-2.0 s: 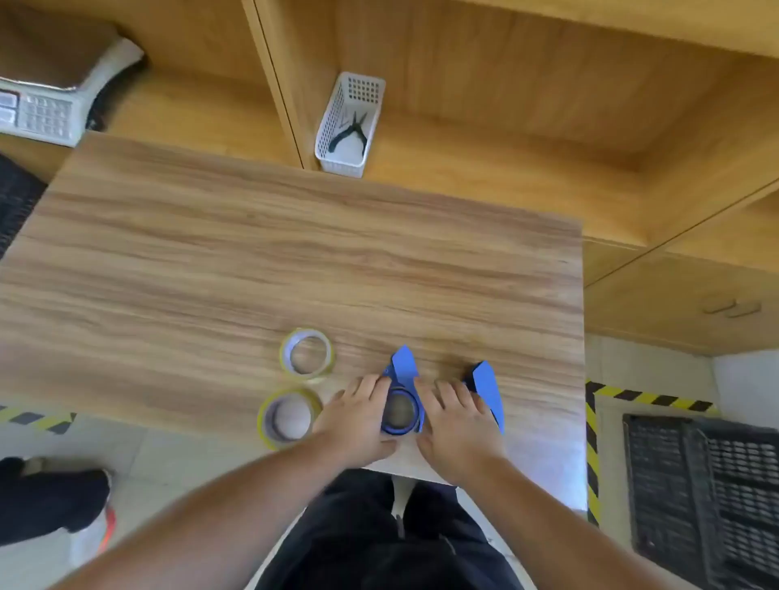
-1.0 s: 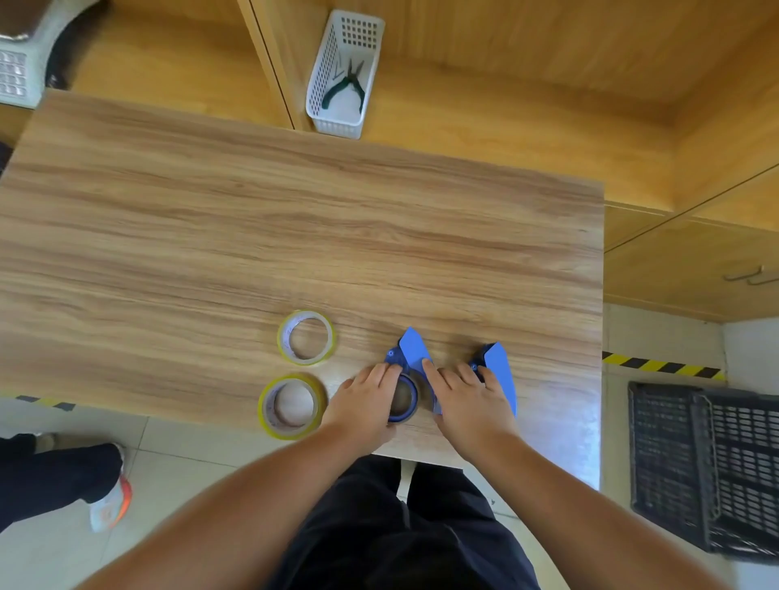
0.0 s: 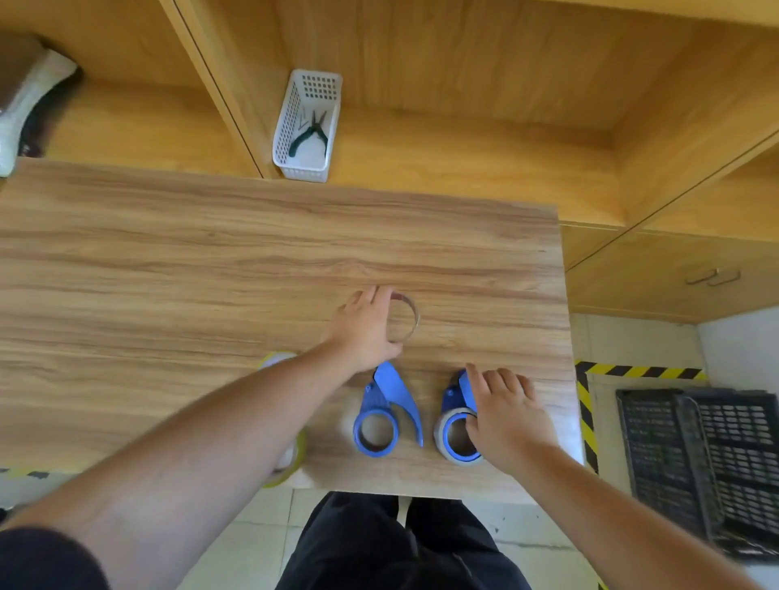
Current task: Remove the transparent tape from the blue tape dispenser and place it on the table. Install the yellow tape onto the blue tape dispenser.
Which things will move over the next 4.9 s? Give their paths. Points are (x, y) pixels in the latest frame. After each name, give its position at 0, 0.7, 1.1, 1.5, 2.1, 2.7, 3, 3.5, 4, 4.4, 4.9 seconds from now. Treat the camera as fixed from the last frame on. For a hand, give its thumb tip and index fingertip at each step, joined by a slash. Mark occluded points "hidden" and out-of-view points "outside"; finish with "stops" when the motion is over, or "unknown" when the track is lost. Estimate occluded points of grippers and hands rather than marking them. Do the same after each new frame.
clear tape roll with white core: (459, 437) (459, 437) (463, 435) (465, 434) (469, 440) (479, 444) (483, 416) (486, 316) (482, 308) stops
yellow tape roll: (279, 361) (279, 361) (279, 361) (279, 361) (279, 361) (279, 361) (279, 361) (279, 361) (279, 361) (279, 361) (298, 377)
blue tape dispenser: (460, 406) (460, 406) (474, 404) (476, 405) (482, 407) (486, 409) (494, 412) (481, 411) stops
left hand: (402, 346)/(392, 293) (396, 340)/(390, 285) (455, 442)/(450, 390) (468, 460)/(448, 413) (468, 466)/(454, 414) (479, 467)/(466, 410) (497, 441)/(473, 376) (501, 339)/(479, 290) (493, 332)/(474, 285) (485, 350)/(470, 302) (333, 402)/(301, 342)
right hand: (472, 415)/(475, 365) (493, 417)/(499, 377) (490, 429)/(491, 378) (489, 437)/(484, 383) (514, 438)/(492, 385) (518, 446)/(497, 388) (516, 437)/(509, 380) (553, 429)/(552, 377) (560, 428)/(562, 380) (540, 414)/(541, 368) (452, 421)/(449, 386)

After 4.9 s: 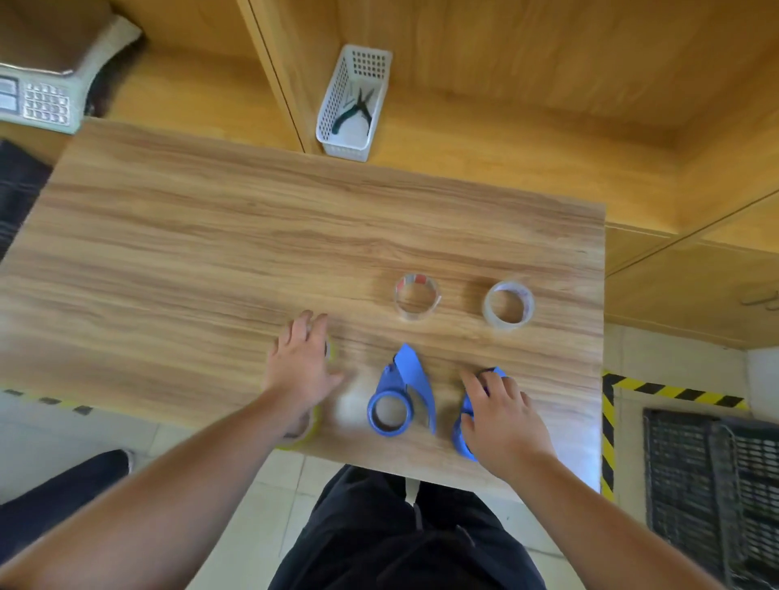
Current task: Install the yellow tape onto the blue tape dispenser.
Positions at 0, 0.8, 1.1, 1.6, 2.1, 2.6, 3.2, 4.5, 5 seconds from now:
yellow tape roll: (319, 350) (335, 359) (380, 406) (397, 413) (397, 412) (389, 413) stops
yellow tape roll: (299, 428) (299, 428) (299, 428) (299, 428) (299, 428) (296, 414) (299, 413) (491, 438) (487, 436)
blue tape dispenser: (477, 410) (477, 410) (477, 410) (477, 410) (477, 410) (477, 410) (481, 412) (516, 413) (522, 414)
left hand: (351, 379)/(326, 317) (345, 392)/(335, 325) (374, 440)/(380, 369) (392, 444)/(398, 377) (397, 442)/(395, 378) (336, 435)/(311, 374) (310, 449)/(303, 383) (510, 468)/(479, 398) (509, 464)/(473, 398)
right hand: (466, 412)/(467, 377) (433, 421)/(427, 377) (436, 426)/(425, 381) (439, 427)/(425, 382) (441, 428)/(424, 378) (443, 423)/(423, 378) (488, 435)/(473, 394) (544, 454)/(522, 405) (542, 459)/(522, 406)

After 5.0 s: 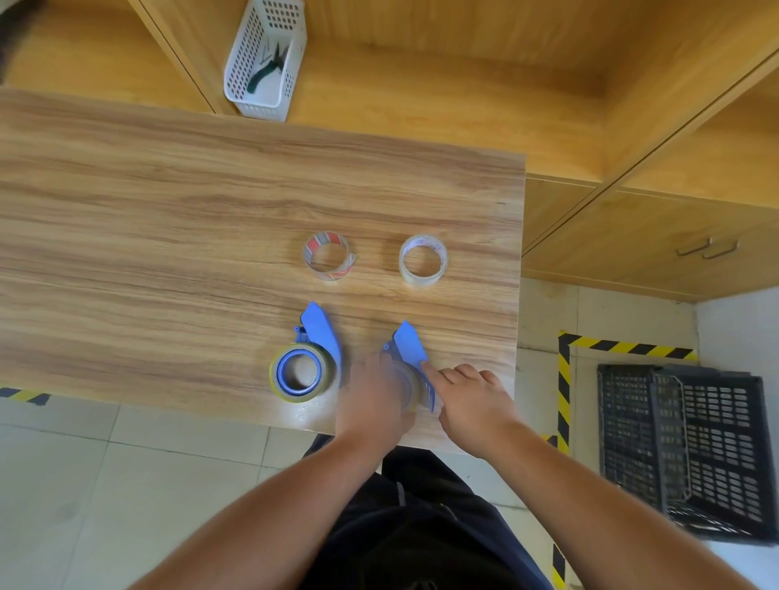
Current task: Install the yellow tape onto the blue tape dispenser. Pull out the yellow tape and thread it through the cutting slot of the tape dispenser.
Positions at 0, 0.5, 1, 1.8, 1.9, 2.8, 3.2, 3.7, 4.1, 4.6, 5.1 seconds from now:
yellow tape roll: (301, 371) (310, 366) (305, 372) (307, 361) (310, 356) (308, 346) (291, 388) (282, 409) (289, 410) (301, 406) (295, 396)
yellow tape roll: (396, 387) (373, 386) stops
blue tape dispenser: (315, 346) (315, 346) (315, 342) (321, 330) (324, 322) (332, 297) (300, 318) (289, 340) (284, 345) (286, 341) (286, 330)
blue tape dispenser: (409, 359) (387, 359) (379, 351) stops
left hand: (415, 412)/(381, 351) (317, 382)/(299, 357) (294, 362)/(279, 350) (283, 354)/(278, 344) (287, 349)/(283, 334) (241, 341)/(248, 311) (207, 349)/(246, 320) (205, 342)/(216, 353) (220, 318)/(226, 330) (272, 292)/(271, 302) (249, 265)/(238, 273)
right hand: (443, 404)/(425, 355) (404, 378)/(397, 338) (312, 350)/(334, 331) (287, 351)/(331, 316) (292, 349)/(328, 309) (311, 353)/(315, 338) (279, 381)/(270, 359) (272, 403)/(254, 392) (279, 403)/(249, 394) (288, 400)/(263, 393) (284, 392)/(252, 380)

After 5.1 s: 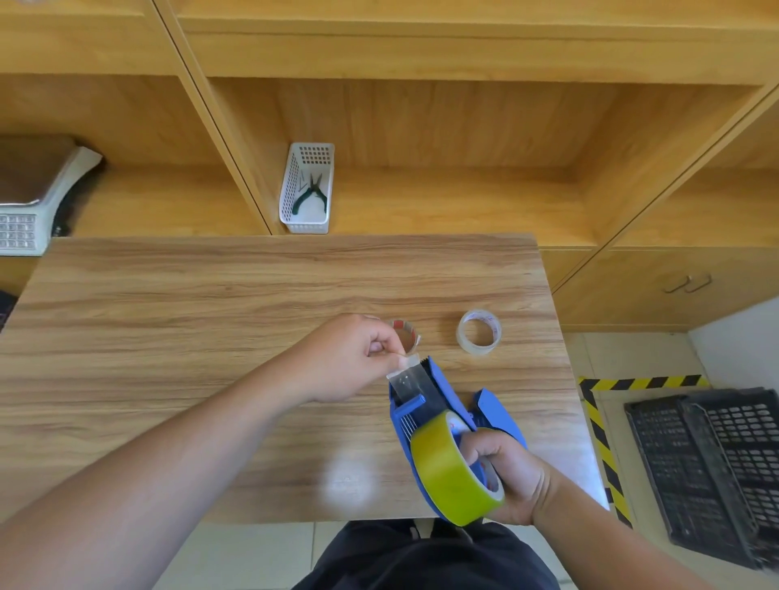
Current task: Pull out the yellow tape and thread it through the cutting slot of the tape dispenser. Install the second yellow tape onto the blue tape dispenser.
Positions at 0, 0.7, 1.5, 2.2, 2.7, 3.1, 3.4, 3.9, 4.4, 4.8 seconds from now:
yellow tape roll: (455, 468) (445, 505) (410, 445) (384, 455) (381, 456) (379, 454) (387, 452) (415, 453) stops
yellow tape roll: (478, 451) (478, 451) (478, 451) (478, 451) (478, 451) (478, 451) (478, 451) (493, 449) (500, 450) (534, 418)
blue tape dispenser: (426, 410) (398, 438) (407, 398) (386, 416) (380, 416) (378, 414) (392, 416) (444, 405) stops
blue tape dispenser: (495, 416) (495, 416) (495, 416) (495, 416) (495, 416) (495, 416) (495, 416) (495, 421) (500, 422) (537, 385)
left hand: (405, 358)/(399, 365) (380, 396)/(391, 403) (363, 397)/(360, 401) (365, 460)/(364, 447) (368, 467)/(375, 451) (372, 464)/(380, 453) (372, 456)/(370, 438) (476, 441)/(454, 423) (478, 452)/(463, 436) (510, 413)/(491, 395)
right hand: (456, 464)/(423, 458) (444, 496)/(423, 494) (413, 451)/(399, 436) (398, 446)/(407, 421) (397, 452)/(407, 418) (397, 453)/(406, 423) (430, 436)/(429, 413) (499, 445)/(515, 410) (503, 454)/(503, 428) (538, 420)/(532, 382)

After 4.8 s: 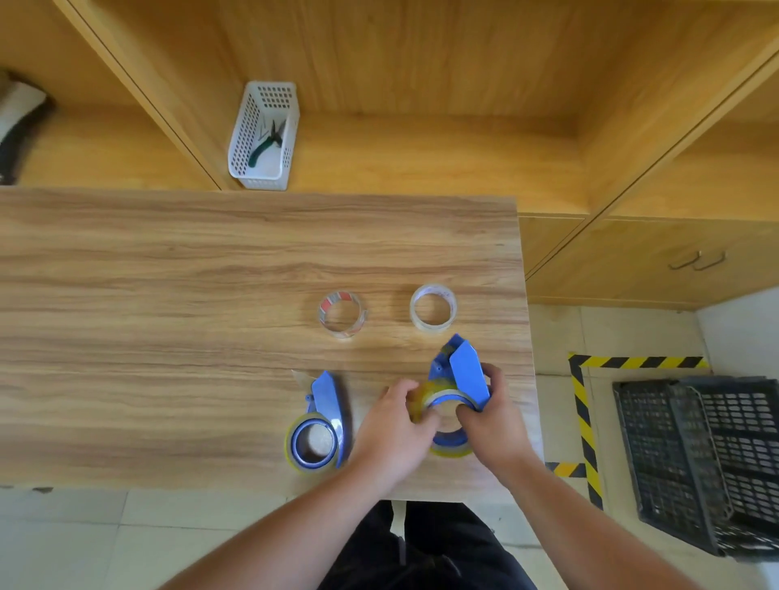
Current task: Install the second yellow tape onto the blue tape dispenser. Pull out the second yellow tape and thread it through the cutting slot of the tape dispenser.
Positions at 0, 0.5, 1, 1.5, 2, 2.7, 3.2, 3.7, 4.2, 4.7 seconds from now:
yellow tape roll: (444, 418) (464, 391) (453, 408) (446, 454) (439, 460) (435, 483) (442, 490) (438, 491) (437, 536) (441, 533)
blue tape dispenser: (459, 380) (490, 349) (468, 357) (436, 390) (428, 400) (406, 432) (416, 427) (423, 418) (409, 448) (410, 444)
left hand: (435, 404)/(421, 382) (439, 386)/(432, 376) (427, 380)/(417, 350) (420, 412)/(433, 401) (404, 423)/(413, 421) (420, 401)/(418, 405) (421, 377)/(419, 384) (392, 351)/(392, 359) (383, 405)/(401, 411) (402, 429)/(420, 433)
right hand: (468, 413)/(468, 370) (477, 383)/(485, 352) (457, 406)/(447, 387) (437, 444)/(413, 427) (428, 451)/(408, 441) (414, 480)/(401, 479) (425, 481)/(414, 477) (433, 483)/(406, 467) (418, 508)/(395, 482) (397, 501)/(374, 471)

